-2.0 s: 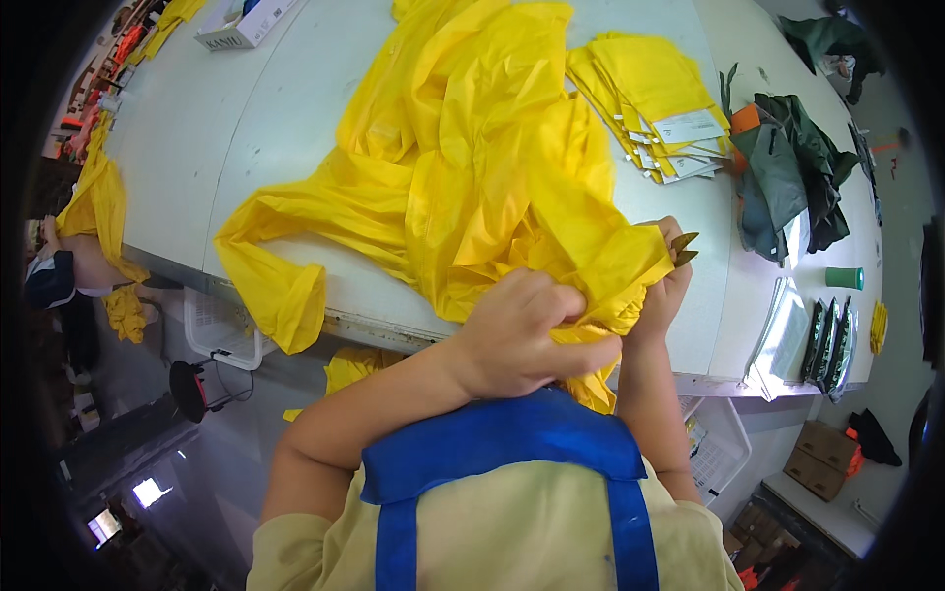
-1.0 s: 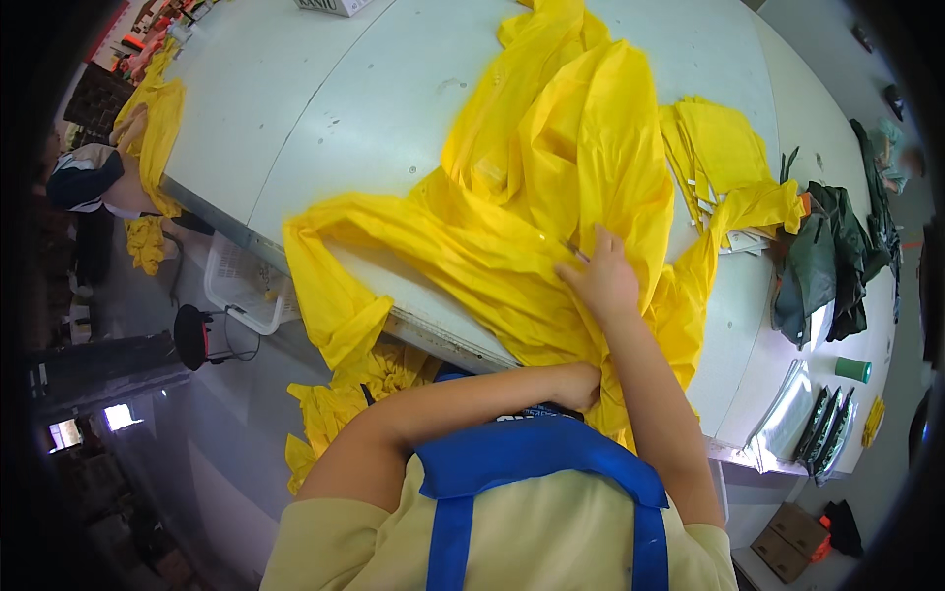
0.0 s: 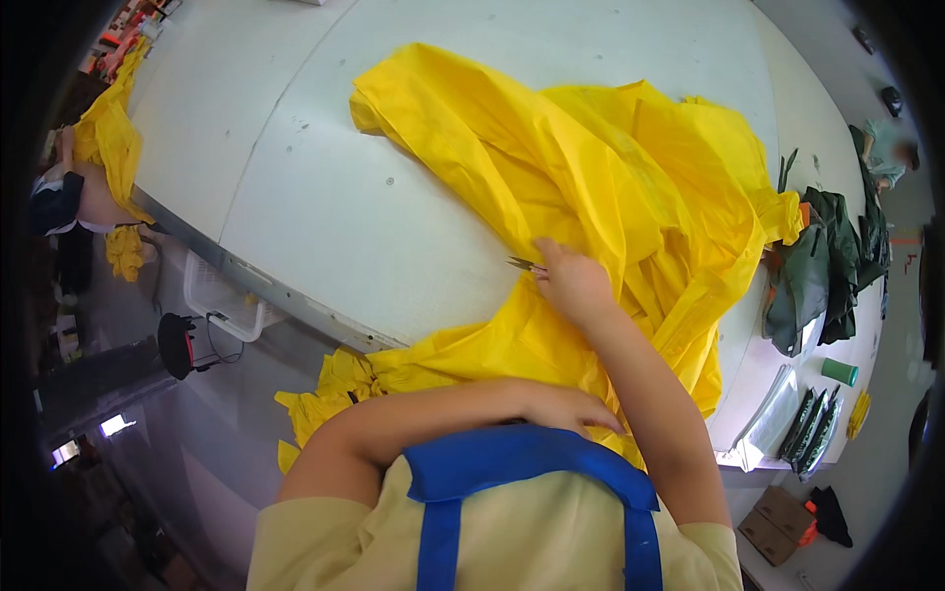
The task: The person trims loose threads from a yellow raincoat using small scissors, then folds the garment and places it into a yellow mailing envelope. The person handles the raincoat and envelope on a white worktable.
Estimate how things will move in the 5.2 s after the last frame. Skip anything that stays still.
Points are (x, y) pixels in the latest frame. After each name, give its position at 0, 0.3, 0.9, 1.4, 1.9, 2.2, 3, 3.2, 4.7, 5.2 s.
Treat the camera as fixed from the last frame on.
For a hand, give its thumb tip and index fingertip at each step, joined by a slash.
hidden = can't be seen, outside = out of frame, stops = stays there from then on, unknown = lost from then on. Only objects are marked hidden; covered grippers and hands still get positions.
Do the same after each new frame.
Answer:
yellow raincoat: (598, 222) (588, 229) (548, 231) (495, 225) (474, 233) (490, 224) (458, 231) (444, 224) (533, 266) (485, 281)
small thread scissors: (529, 266) (577, 246) (704, 288) (595, 84) (631, 83) (681, 167) (515, 288) (517, 285) (697, 291) (668, 306)
left hand: (596, 431)/(613, 423) (502, 258)/(509, 244) (502, 398)/(497, 387) (501, 411)/(502, 412) (518, 394)/(521, 397) (499, 356)/(504, 357) (326, 163)/(310, 162) (327, 149)/(335, 144) (654, 329)/(646, 303) (574, 346)/(582, 326)
right hand: (534, 275)/(543, 246) (584, 249)/(588, 233) (701, 287)/(704, 282) (599, 98)/(597, 79) (627, 93)/(629, 92) (676, 171)/(674, 166) (519, 303)/(519, 255) (519, 303)/(521, 255) (696, 307)/(691, 294) (665, 315)/(653, 300)

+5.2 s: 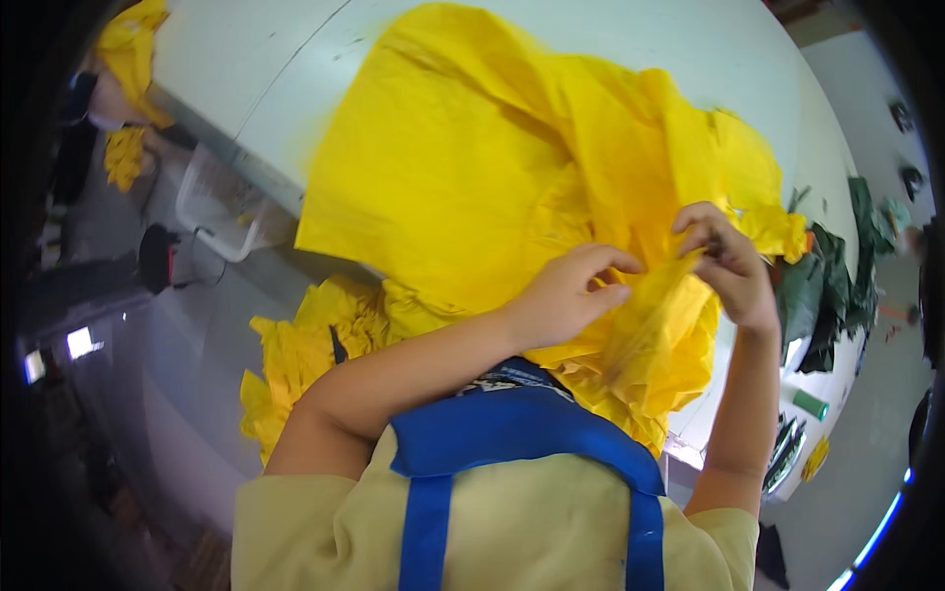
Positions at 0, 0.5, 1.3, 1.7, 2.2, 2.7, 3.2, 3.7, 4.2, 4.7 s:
yellow raincoat: (532, 199) (505, 207) (509, 166) (507, 162) (513, 163) (518, 176) (632, 249) (586, 220) (603, 187) (590, 181)
small thread scissors: (706, 253) (561, 271) (546, 236) (561, 230) (601, 245) (664, 222) (744, 315) (732, 318) stops
left hand: (606, 282)/(617, 264) (430, 272)/(431, 268) (511, 236)/(505, 211) (512, 230)/(506, 218) (554, 244)/(554, 240) (587, 309)/(588, 293) (580, 205)/(580, 196) (598, 6)/outside outside outside
right hand: (698, 265)/(689, 248) (577, 280)/(577, 272) (540, 261)/(536, 263) (547, 255)/(541, 263) (590, 256)/(602, 264) (630, 237)/(635, 245) (731, 310)/(731, 311) (682, 418)/(681, 413) (690, 284)/(714, 250) (679, 267)/(680, 255)

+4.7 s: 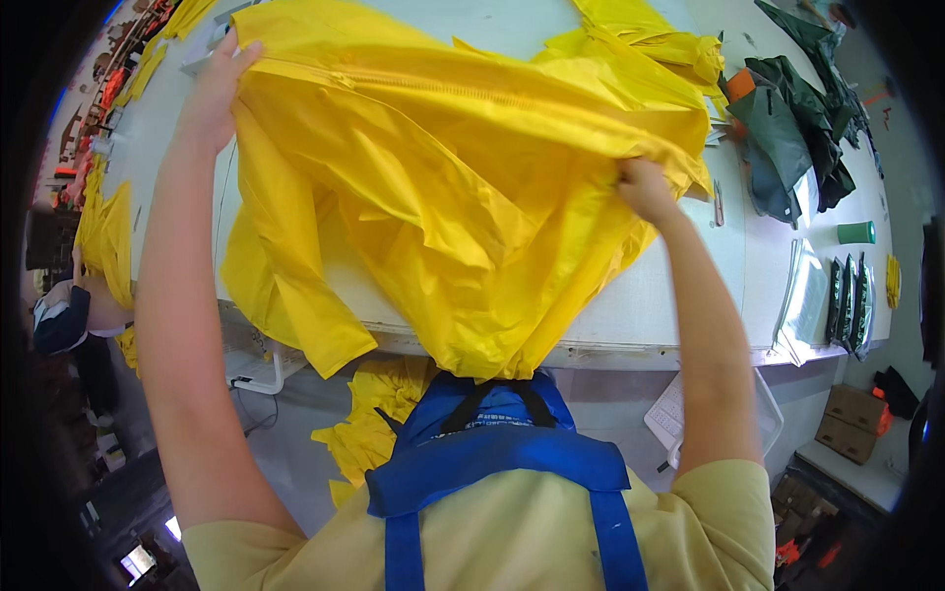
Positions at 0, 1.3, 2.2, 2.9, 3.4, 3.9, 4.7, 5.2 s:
yellow raincoat: (465, 170) (434, 208) (448, 196) (436, 221) (429, 221) (420, 223) (423, 222) (455, 218)
small thread scissors: (718, 202) (718, 202) (718, 202) (740, 156) (528, 259) (527, 258) (527, 240) (752, 183)
left hand: (258, 42)/(265, 23) (314, 110)/(320, 88) (466, 270)/(444, 249) (448, 293)/(433, 296) (444, 267)/(428, 269) (442, 269)/(427, 266) (443, 270)/(430, 269) (468, 343)/(470, 324)
right hand: (626, 185)/(621, 174) (464, 275)/(445, 272) (517, 262)/(521, 257) (736, 165)/(733, 166) (523, 280)/(523, 244) (522, 279)/(524, 250) (518, 259)/(514, 235) (721, 177)/(722, 185)

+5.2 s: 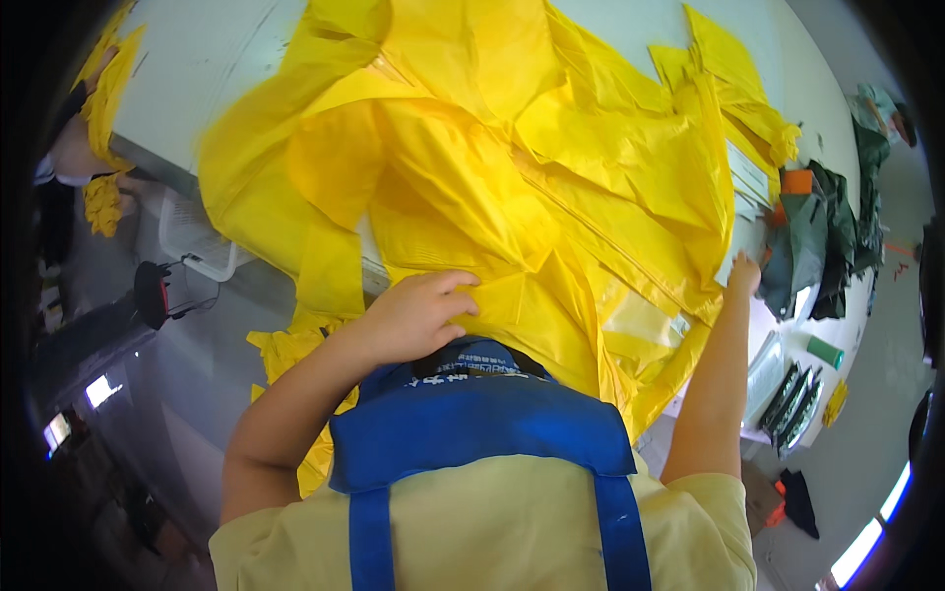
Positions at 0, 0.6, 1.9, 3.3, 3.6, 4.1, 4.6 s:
yellow raincoat: (495, 185) (495, 162) (560, 212) (523, 193) (519, 203) (527, 204) (536, 198)
small thread scissors: (759, 260) (724, 259) (724, 259) (724, 259) (724, 259) hidden hidden
left hand: (462, 322)/(471, 303) (371, 69)/(373, 62) outside (563, 259)/(562, 251) (479, 208)/(475, 200) (425, 205)/(422, 202) (424, 204)/(425, 196)
right hand: (735, 240)/(731, 247) (504, 191)/(507, 157) (689, 337)/(681, 351) (649, 313)/(653, 318) (684, 329)/(687, 331) (544, 251)/(546, 247) (539, 257)/(545, 257)

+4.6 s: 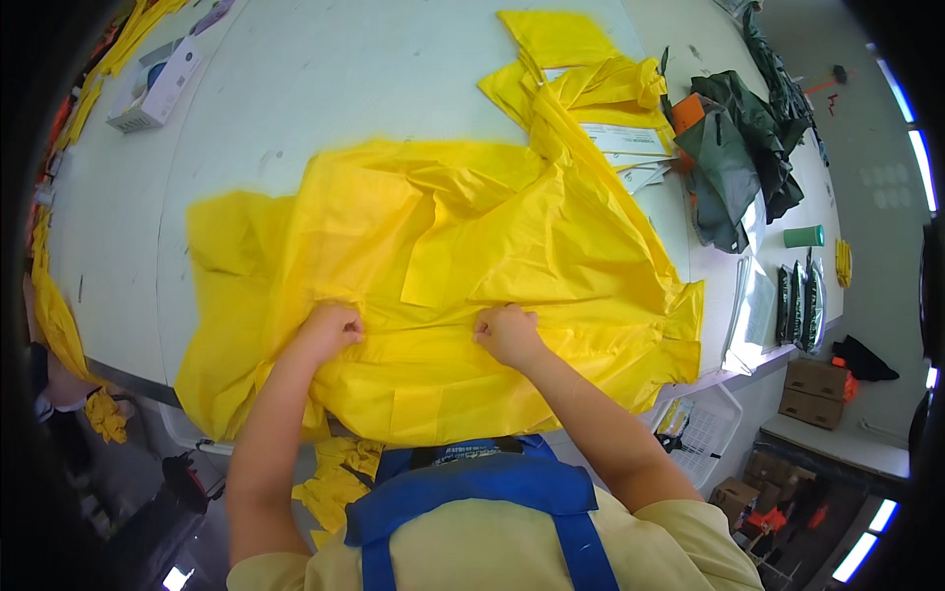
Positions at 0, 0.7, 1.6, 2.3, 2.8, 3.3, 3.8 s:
yellow raincoat: (450, 288) (389, 310) (304, 359) (285, 380) (282, 385) (295, 372) (379, 330)
left hand: (360, 340)/(357, 332) (294, 378)/(290, 372) (267, 336)/(267, 290) (284, 408)/(271, 391) (307, 435)/(283, 424) (242, 435)/(234, 436) (198, 486)/(185, 462)
right hand: (478, 338)/(483, 334) (521, 320)/(527, 314) (351, 463)/(330, 459) (331, 437)/(313, 434) (333, 426)/(328, 426) (426, 302)/(429, 298) (670, 360)/(690, 370)

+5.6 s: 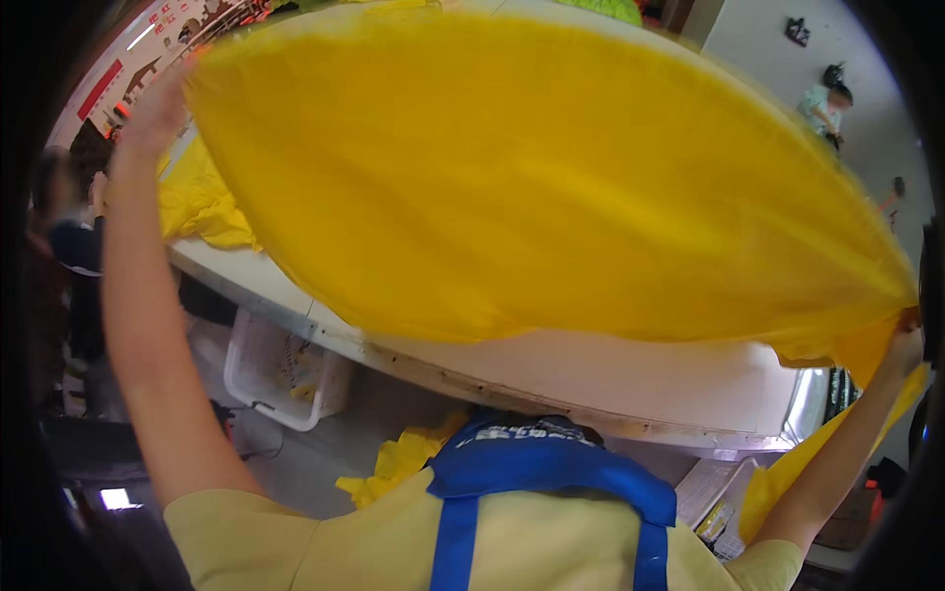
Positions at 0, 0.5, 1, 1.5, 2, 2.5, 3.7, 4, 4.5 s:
yellow raincoat: (517, 192) (571, 149) (628, 107) (582, 189) (562, 209) (551, 173) (609, 262) (582, 283) (592, 285)

